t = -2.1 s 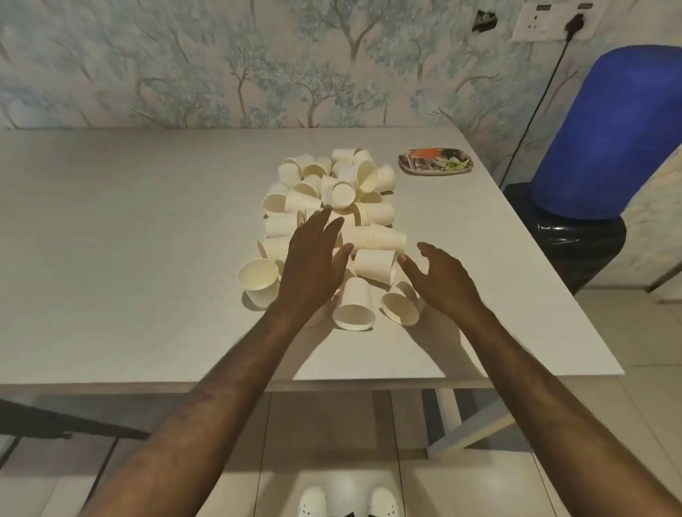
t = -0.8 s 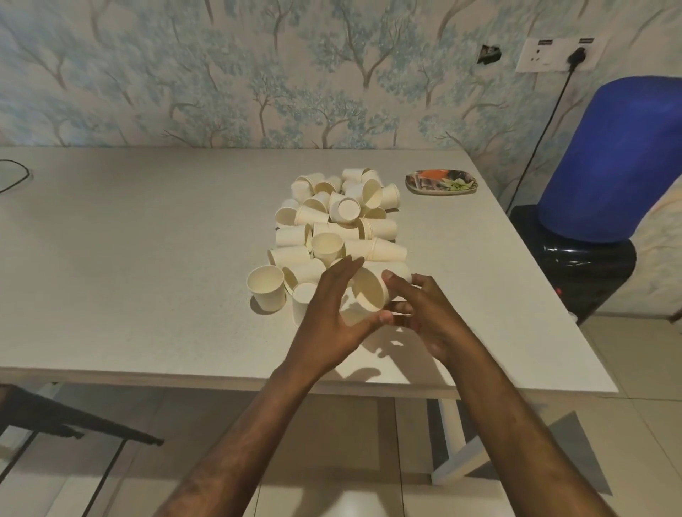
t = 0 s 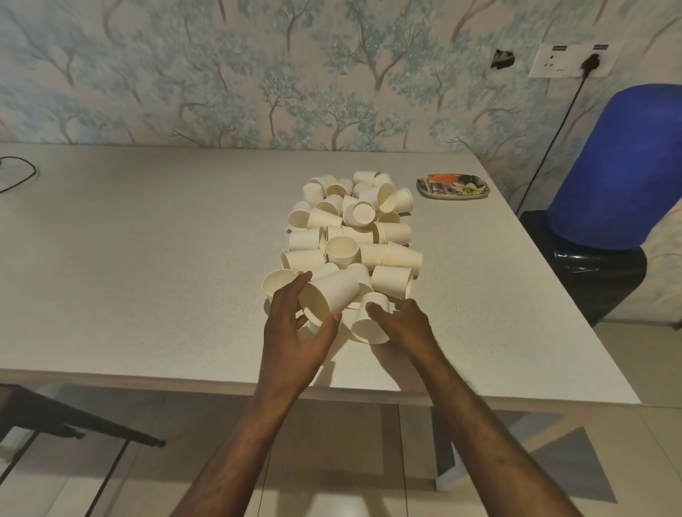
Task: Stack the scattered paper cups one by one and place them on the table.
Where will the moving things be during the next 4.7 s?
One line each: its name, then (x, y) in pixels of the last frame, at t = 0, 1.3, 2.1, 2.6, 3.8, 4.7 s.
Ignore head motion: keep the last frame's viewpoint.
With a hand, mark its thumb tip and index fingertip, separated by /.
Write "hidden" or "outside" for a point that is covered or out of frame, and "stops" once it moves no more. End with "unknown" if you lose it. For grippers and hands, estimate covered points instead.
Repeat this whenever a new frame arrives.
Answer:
white paper cup (nested stack): (328, 294) (288, 276) (296, 277) (250, 262) (270, 248) (271, 246)
white paper cup: hidden (323, 307) (340, 271) hidden hidden hidden
white paper cup: (278, 285) hidden hidden (282, 291) (287, 257) hidden
white paper cup: (325, 275) (325, 275) (325, 275) (325, 275) hidden (308, 276)
left hand: (339, 317)/(309, 274) (299, 286)/(265, 254) (291, 278)/(278, 252) (239, 261)/(224, 247) (282, 242)/(274, 228) (261, 242)/(248, 232)
right hand: (371, 303)/(394, 302) (303, 323)/(337, 287) (346, 268)/(348, 260) (283, 284)/(301, 264) (279, 273)/(283, 219) (315, 294)/(314, 264)

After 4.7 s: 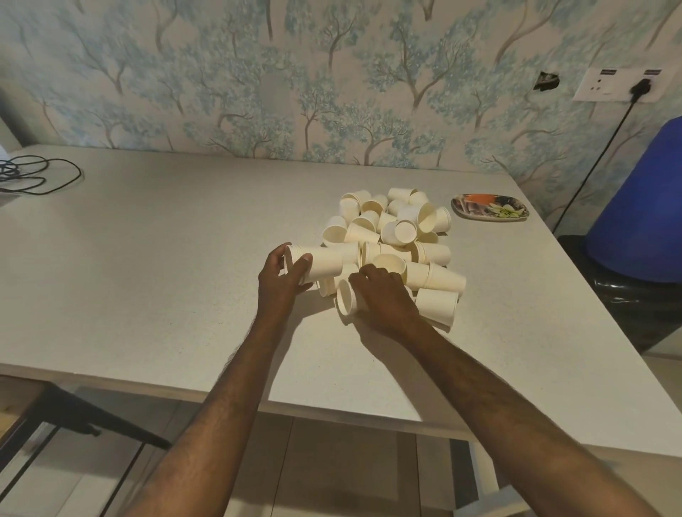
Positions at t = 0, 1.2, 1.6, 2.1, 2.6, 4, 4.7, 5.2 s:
white paper cup (nested stack): (314, 263) (340, 259) (335, 261) (345, 259) (354, 262) (372, 255) (393, 256) (375, 246)
white paper cup: hidden (386, 305) (372, 310) (402, 263) (395, 258) hidden hidden hidden
white paper cup: (437, 306) (437, 306) (437, 306) (437, 306) (437, 306) (433, 271) (424, 257) hidden
left hand: (305, 259)/(291, 247) (336, 256)/(314, 236) (331, 257)/(309, 238) (341, 256)/(320, 241) (360, 258)/(339, 245) (367, 255)/(345, 239) (402, 258)/(380, 240) (373, 245)/(349, 233)
right hand: (355, 314)/(355, 283) (376, 297)/(404, 294) (367, 313)/(387, 292) (409, 257)/(397, 262) (392, 256)/(383, 254) (440, 260)/(435, 267) (423, 249)/(419, 251) (428, 305)/(444, 271)

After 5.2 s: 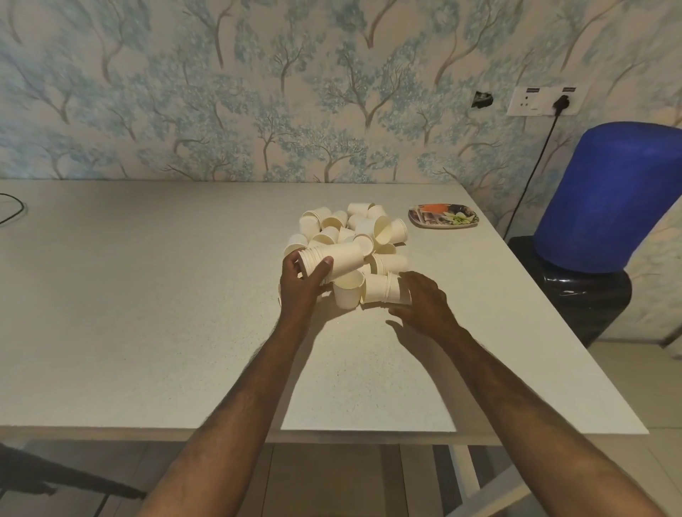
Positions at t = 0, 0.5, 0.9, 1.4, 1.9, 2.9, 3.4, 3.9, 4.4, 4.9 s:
white paper cup (nested stack): (330, 261) (323, 263) (334, 258) (351, 265) (358, 268) (334, 264) (338, 255) (310, 247) (310, 256) (300, 257)
white paper cup: (402, 289) (414, 290) (423, 295) (426, 283) (381, 274) hidden hidden hidden hidden hidden
white paper cup: (376, 288) (376, 288) (376, 288) (376, 288) (380, 285) (389, 278) (360, 257) hidden hidden hidden
white paper cup: (348, 290) (348, 290) (348, 290) (348, 290) (348, 290) (348, 290) (348, 290) (347, 284) (353, 274) (324, 258)
left hand: (327, 261)/(305, 251) (320, 262)/(299, 252) (330, 260)/(306, 248) (344, 265)/(327, 249) (358, 264)/(340, 244) (327, 258)/(305, 243) (337, 253)/(315, 236) (309, 244)/(278, 231) (310, 253)/(280, 238) (314, 258)/(271, 234)
right hand: (388, 314)/(400, 280) (421, 312)/(420, 286) (428, 315)/(431, 284) (424, 302)/(429, 267) (374, 293)/(373, 254) (394, 300)/(389, 264) (360, 277)/(361, 236) (334, 300)/(363, 272) (340, 289)/(359, 258) (313, 281)/(317, 244)

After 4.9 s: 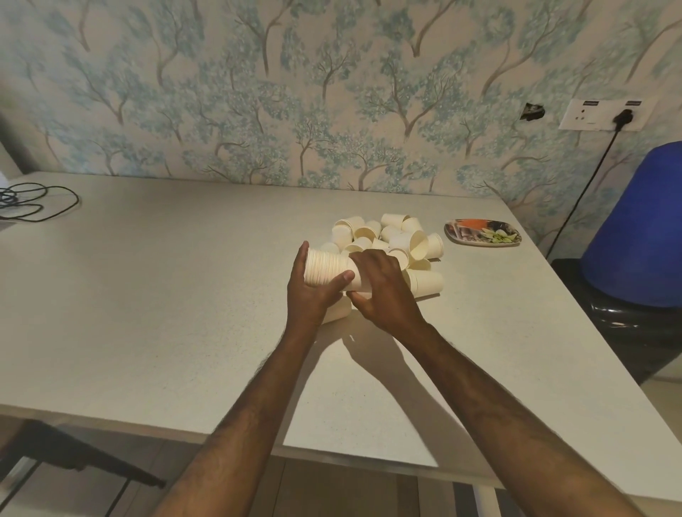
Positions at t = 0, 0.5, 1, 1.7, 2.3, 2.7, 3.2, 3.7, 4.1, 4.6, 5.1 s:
white paper cup (nested stack): (335, 270) (294, 265) (283, 270) (313, 273) (307, 271) (297, 271) (296, 268) (306, 264) (304, 268) (279, 266) (266, 263)
white paper cup: (337, 309) (322, 308) (323, 311) (328, 275) hidden hidden hidden hidden hidden hidden hidden
white paper cup: (397, 259) (397, 259) (397, 259) (397, 259) (397, 259) (393, 260) (408, 249) (363, 263) (329, 267) hidden hidden
white paper cup: (330, 288) (330, 288) (330, 288) (330, 288) (330, 288) (330, 288) (330, 288) (330, 288) (330, 288) (322, 291) (336, 263)
left hand: (349, 272)/(306, 244) (297, 263)/(255, 249) (285, 268)/(242, 257) (323, 273)/(288, 252) (308, 268)/(270, 255) (298, 268)/(259, 255) (298, 265)/(259, 254) (312, 261)/(277, 250) (302, 263)/(269, 256) (283, 261)/(244, 263) (270, 259)/(228, 263)
right hand: (346, 295)/(352, 258) (333, 323)/(340, 283) (326, 331)/(328, 295) (331, 298)/(334, 261) (384, 265)/(419, 254) (380, 264)/(410, 262) (392, 252)/(414, 239) (373, 269)/(375, 252) (334, 271)/(339, 253) (323, 315)/(333, 284) (329, 275)/(358, 247)

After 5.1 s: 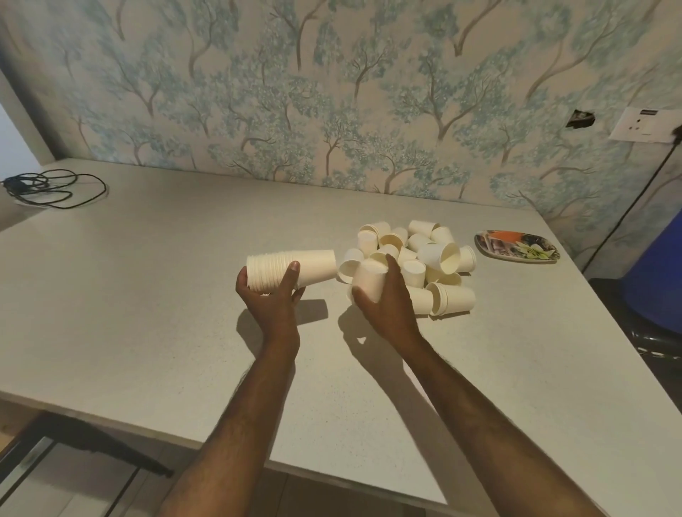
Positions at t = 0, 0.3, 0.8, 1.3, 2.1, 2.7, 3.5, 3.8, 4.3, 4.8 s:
white paper cup (nested stack): (291, 270) (317, 263) (341, 261) (341, 264) (348, 270) (349, 269) (350, 269) (361, 272) (370, 268) (363, 268)
white paper cup: (370, 279) (380, 256) hidden hidden hidden hidden hidden hidden hidden hidden
white paper cup: (419, 302) (419, 302) (410, 300) (404, 299) (392, 277) hidden hidden hidden hidden hidden
white paper cup: (453, 298) (453, 298) (453, 298) (453, 298) (453, 298) (450, 305) (446, 313) (427, 288) (405, 278) hidden
left hand: (296, 266)/(252, 267) (326, 260)/(280, 257) (349, 257)/(300, 253) (349, 260)/(299, 258) (358, 269)/(303, 255) (354, 267)/(307, 256) (359, 269)/(310, 258) (370, 273)/(320, 257) (384, 272)/(327, 250) (377, 271)/(307, 255)
right hand: (356, 286)/(388, 258) (374, 253)/(394, 252) (369, 292)/(395, 266) (395, 311)/(397, 288) (366, 298)/(379, 260) (414, 276)/(425, 262) (434, 333)/(452, 304) (408, 308)/(426, 274) (384, 298)/(405, 258) (409, 275)/(420, 255)

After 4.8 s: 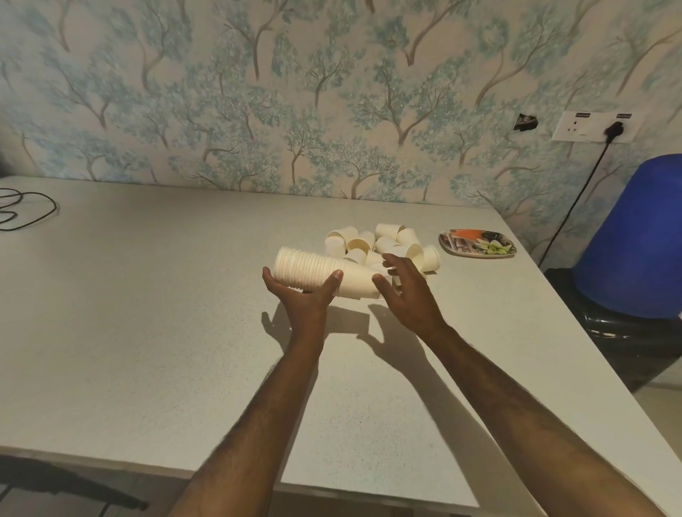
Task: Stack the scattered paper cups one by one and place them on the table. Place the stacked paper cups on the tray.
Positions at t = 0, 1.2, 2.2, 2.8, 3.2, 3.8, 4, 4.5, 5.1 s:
white paper cup (nested stack): (328, 274) (322, 271) (339, 268) (405, 254) (479, 223) (523, 213) (523, 218) (509, 212) (509, 214)
white paper cup: (408, 255) (391, 249) (380, 270) hidden hidden hidden hidden hidden hidden
left hand: (341, 276)/(271, 265) (333, 269)/(270, 267) (348, 266)/(288, 264) (363, 257)/(362, 257) (430, 249)/(438, 251) (494, 245)/(493, 237) (488, 272)/(475, 261) (489, 278)/(469, 262) (490, 274)/(469, 260)
right hand: (372, 278)/(383, 258) (396, 253)/(400, 256) (359, 274)/(379, 262) (416, 257)/(430, 259) (475, 222)/(490, 225) (490, 227)/(536, 216) (491, 233)/(537, 218) (484, 238)/(521, 209) (484, 238)/(524, 207)

